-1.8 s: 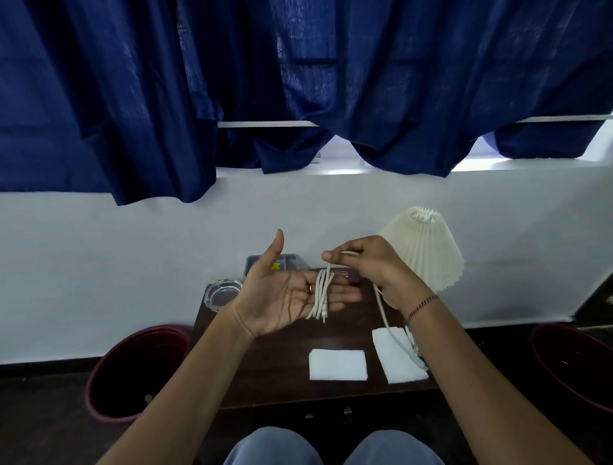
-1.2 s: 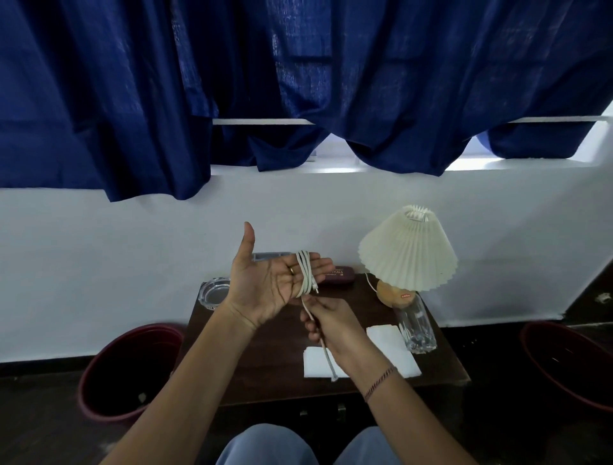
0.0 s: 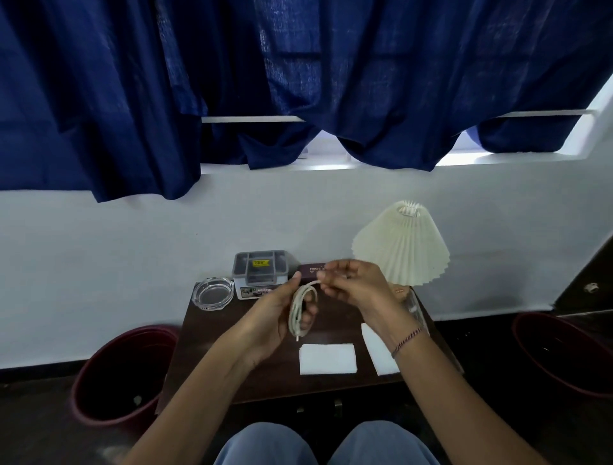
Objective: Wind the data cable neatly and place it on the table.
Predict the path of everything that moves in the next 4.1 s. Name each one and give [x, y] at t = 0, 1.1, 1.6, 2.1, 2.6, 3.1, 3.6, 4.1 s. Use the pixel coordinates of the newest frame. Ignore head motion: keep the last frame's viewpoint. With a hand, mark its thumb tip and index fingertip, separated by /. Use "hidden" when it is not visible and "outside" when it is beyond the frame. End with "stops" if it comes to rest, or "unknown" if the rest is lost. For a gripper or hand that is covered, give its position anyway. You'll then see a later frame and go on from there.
white data cable: [300, 310] [289, 315] [295, 322] [300, 324] [302, 317] [304, 322] [315, 321] [322, 316]
left hand: [302, 273]/[312, 303] [307, 289]/[285, 306] [295, 305]/[297, 307] [301, 310]/[298, 310] [307, 305]/[302, 307] [296, 284]/[304, 318] [306, 290]/[308, 311] [314, 313]/[313, 304]
right hand: [316, 275]/[323, 268] [305, 307]/[300, 303] [292, 323]/[291, 306] [288, 327]/[291, 320] [307, 309]/[310, 302] [308, 313]/[307, 293] [315, 311]/[313, 292] [329, 304]/[323, 294]

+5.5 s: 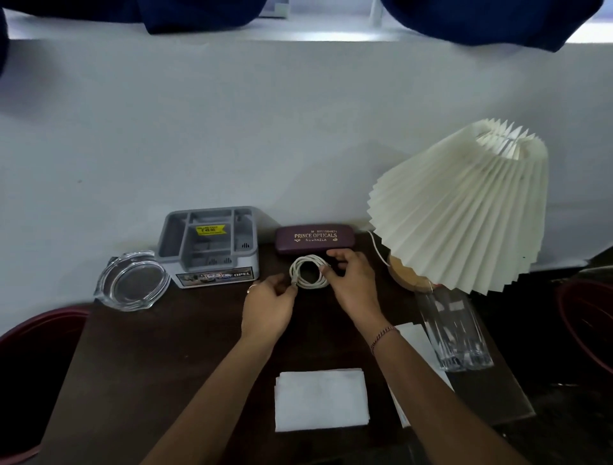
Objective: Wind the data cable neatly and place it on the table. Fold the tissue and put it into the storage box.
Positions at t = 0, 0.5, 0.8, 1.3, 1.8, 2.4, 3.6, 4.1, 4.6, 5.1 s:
white tissue: [321, 399] [326, 398] [316, 381] [248, 240] [243, 205] [245, 231] stops
white tissue: [419, 369] [419, 369] [419, 369] [419, 369] [419, 369] [419, 369] [331, 392] [252, 317] [257, 326] [225, 319]
left hand: [293, 282]/[287, 272] [318, 389]/[317, 345] [298, 372]/[296, 358] [258, 269]/[242, 267] [218, 204]/[231, 200] [223, 224]/[235, 209] [292, 341]/[280, 315] [182, 301]/[217, 322] [217, 322]/[220, 317] [174, 260]/[204, 283]
right hand: [321, 263]/[328, 249] [328, 275]/[320, 268] [340, 296]/[334, 293] [258, 218]/[272, 222] [245, 168]/[260, 179] [270, 211]/[281, 205] [312, 357]/[324, 331] [253, 292]/[246, 277] [272, 279]/[278, 254] [210, 295]/[209, 265]

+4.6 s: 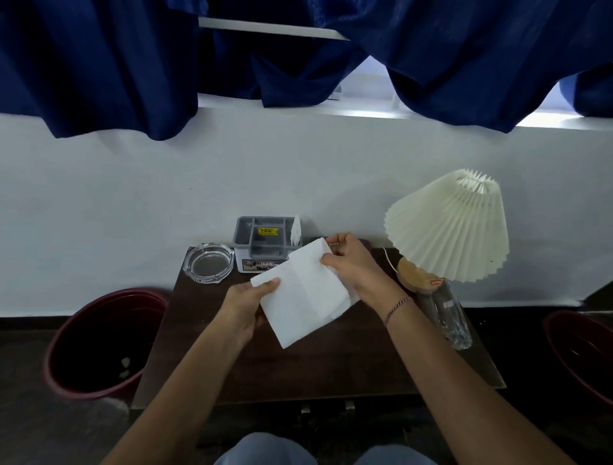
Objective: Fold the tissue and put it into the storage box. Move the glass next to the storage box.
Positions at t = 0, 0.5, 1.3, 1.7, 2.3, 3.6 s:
white tissue: [305, 292] [288, 279] [243, 215] [247, 226] stops
clear drinking glass: [446, 315] [446, 315] [446, 315] [446, 315] [446, 315] [224, 263]
left hand: [283, 282]/[283, 280] [268, 234]/[279, 254] [236, 175]/[243, 195] [242, 196]/[249, 216] [359, 299]/[373, 307] [242, 287]/[219, 272]
right hand: [321, 257]/[324, 243] [287, 257]/[286, 241] [260, 178]/[255, 191] [264, 189]/[266, 201] [406, 296]/[401, 310] [230, 264]/[241, 249]

